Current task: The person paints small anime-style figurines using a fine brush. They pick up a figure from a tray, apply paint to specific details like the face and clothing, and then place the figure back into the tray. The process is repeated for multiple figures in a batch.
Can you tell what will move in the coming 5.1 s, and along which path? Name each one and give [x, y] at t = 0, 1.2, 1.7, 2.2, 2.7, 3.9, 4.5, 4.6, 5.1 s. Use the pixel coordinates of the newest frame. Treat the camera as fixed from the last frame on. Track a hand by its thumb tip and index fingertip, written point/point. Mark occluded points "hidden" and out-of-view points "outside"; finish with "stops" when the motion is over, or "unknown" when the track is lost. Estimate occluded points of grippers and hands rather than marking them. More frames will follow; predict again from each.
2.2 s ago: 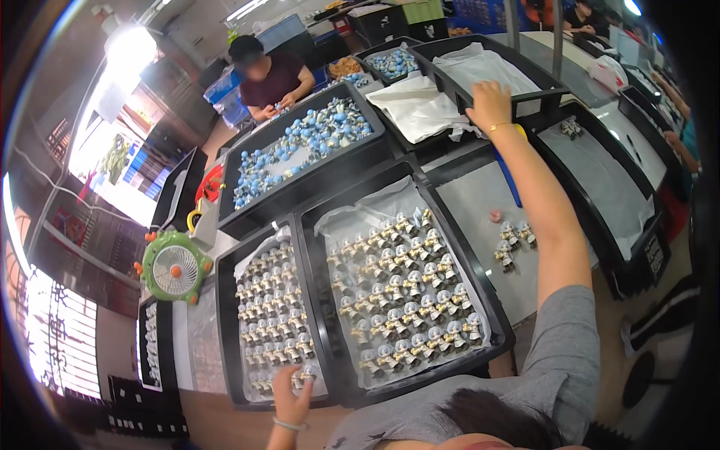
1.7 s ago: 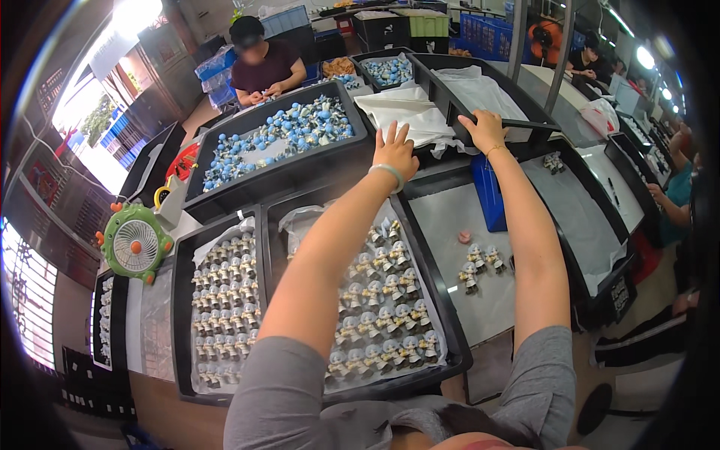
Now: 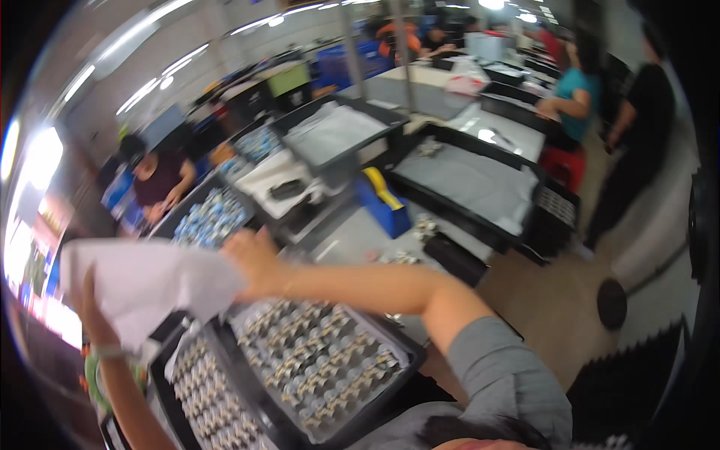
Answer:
white tissue paper sheet: [152, 283] [133, 415] [235, 449] outside [251, 447] [240, 404] [229, 405] [229, 409] [241, 412]
left hand: [88, 278]/[86, 260] [149, 378]/[137, 354] [186, 393]/[179, 369] [204, 384]/[200, 359] [213, 388]/[202, 355] [200, 397]/[194, 379] [228, 425]/[207, 389] [233, 434]/[211, 392] [214, 392]/[198, 367]
right hand: [235, 296]/[225, 250] [197, 435]/[197, 430] [193, 410]/[168, 393] [204, 397]/[181, 404] [213, 383]/[206, 384] [214, 335]/[217, 335] [216, 340]/[219, 339] [212, 344]/[210, 341] [209, 368]/[196, 348]

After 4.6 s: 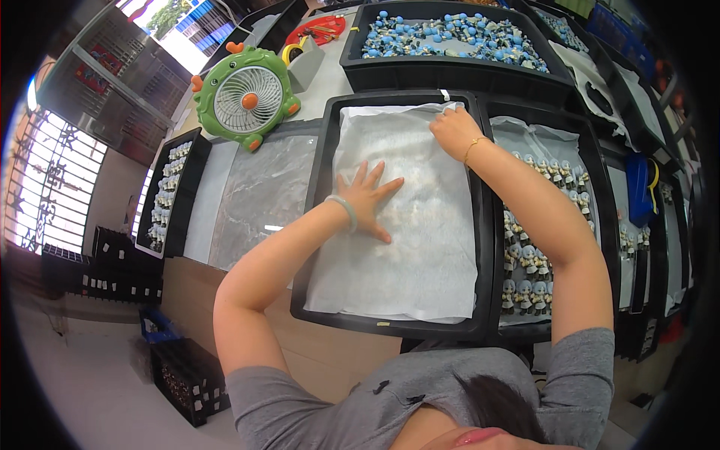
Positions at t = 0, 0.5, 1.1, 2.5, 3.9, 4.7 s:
white tissue paper sheet: [396, 211] [395, 222] [403, 228] [395, 220] [405, 213] [405, 213]
left hand: [383, 243]/[400, 181] [390, 181]/[392, 144] [391, 139]/[381, 121] [373, 113]/[368, 99] [340, 233]/[370, 176] [399, 216]/[408, 182]
right hand: [441, 138]/[439, 133] [411, 155]/[410, 126] [411, 180]/[406, 145] unknown

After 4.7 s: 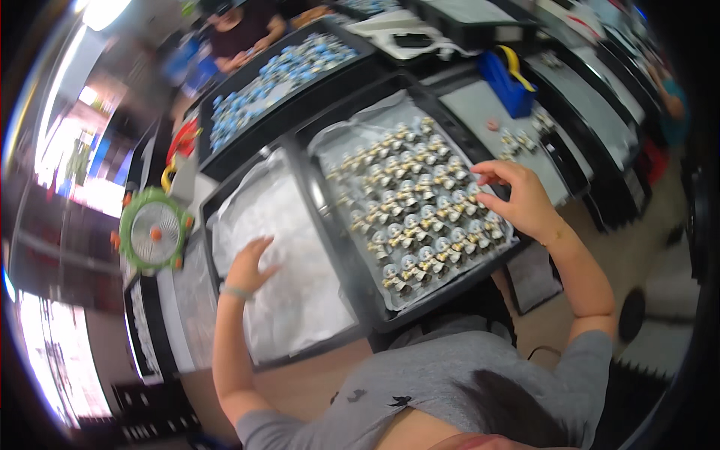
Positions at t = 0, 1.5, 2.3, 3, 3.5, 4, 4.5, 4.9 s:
blue-haired anime figurine: [335, 174] [335, 174] [322, 147] [297, 257] [307, 267] [330, 285] [239, 233] [225, 217]
left hand: [280, 266]/[272, 237] [266, 219]/[247, 201] [306, 249]/[281, 209] [317, 289]/[281, 235] [318, 287]/[299, 240] [341, 314]/[317, 272] [249, 243]/[239, 222] [229, 231]/[223, 204]
right hand: [478, 203]/[470, 174] [333, 300]/[329, 298] [315, 160]/[318, 142] [330, 259]/[304, 239] [325, 261]/[318, 253] [328, 286]/[324, 297] [355, 330]/[355, 312] [356, 329]/[361, 312]

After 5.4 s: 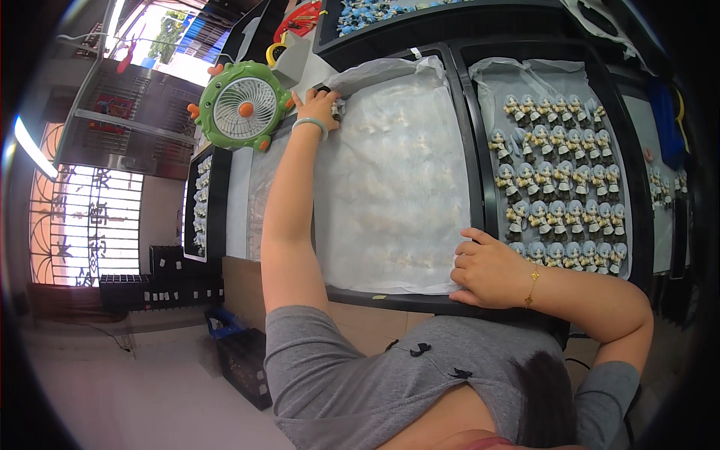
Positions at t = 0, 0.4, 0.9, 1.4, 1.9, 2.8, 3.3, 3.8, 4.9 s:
blue-haired anime figurine: [514, 108] [514, 108] [498, 79] [439, 191] [441, 214] [453, 223] [399, 140] [352, 105] [342, 105]
left hand: [333, 127]/[337, 98] [482, 95]/[485, 90] [492, 79]/[497, 62] [443, 236]/[445, 144] [444, 269]/[440, 177] [465, 249]/[440, 199] [411, 157]/[397, 131] [356, 125]/[350, 94] [340, 118]/[344, 91]

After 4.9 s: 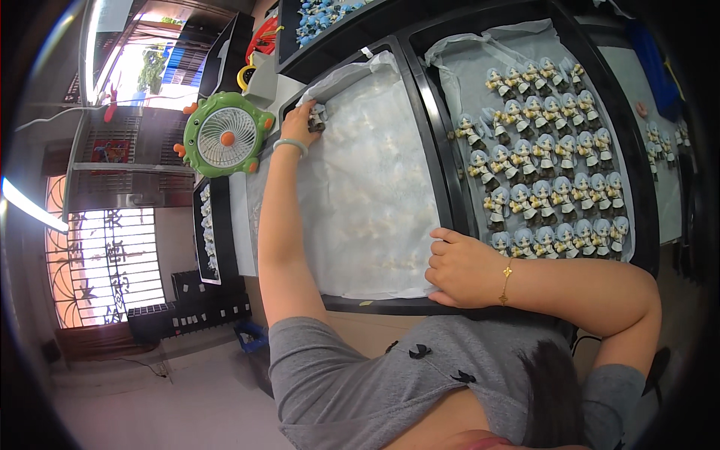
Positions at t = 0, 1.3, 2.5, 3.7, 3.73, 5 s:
blue-haired anime figurine: [497, 82] [387, 210] [420, 219] [423, 233] [423, 233] [334, 108]
left hand: [314, 131]/[312, 104] [406, 243]/[405, 164] [418, 251]/[410, 193] [428, 257]/[411, 206] [429, 258]/[411, 207] [343, 123]/[323, 98]

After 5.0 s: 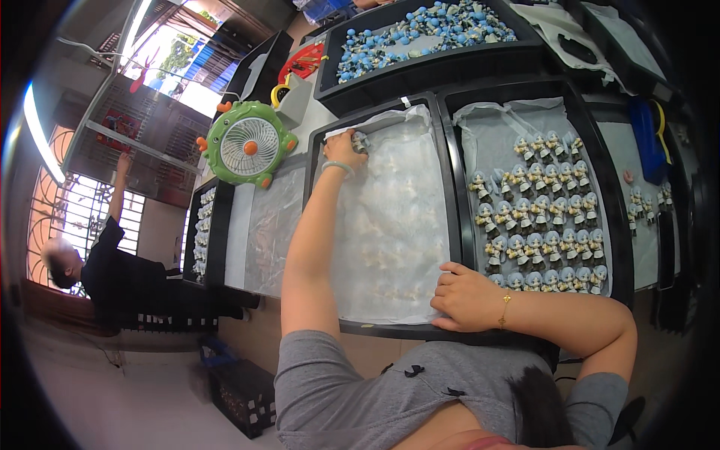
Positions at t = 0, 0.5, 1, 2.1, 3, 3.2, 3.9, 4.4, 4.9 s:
blue-haired anime figurine: [524, 147] [524, 147] [524, 147] [524, 147] [519, 144] [510, 130] [490, 265] [486, 251] [496, 272]
left hand: [365, 158]/[352, 131] [487, 396]/[520, 445] outside outside [518, 143]/[507, 130] [506, 127]/[498, 117] [477, 305]/[493, 210] [490, 289]/[484, 219] [500, 301]/[499, 243]

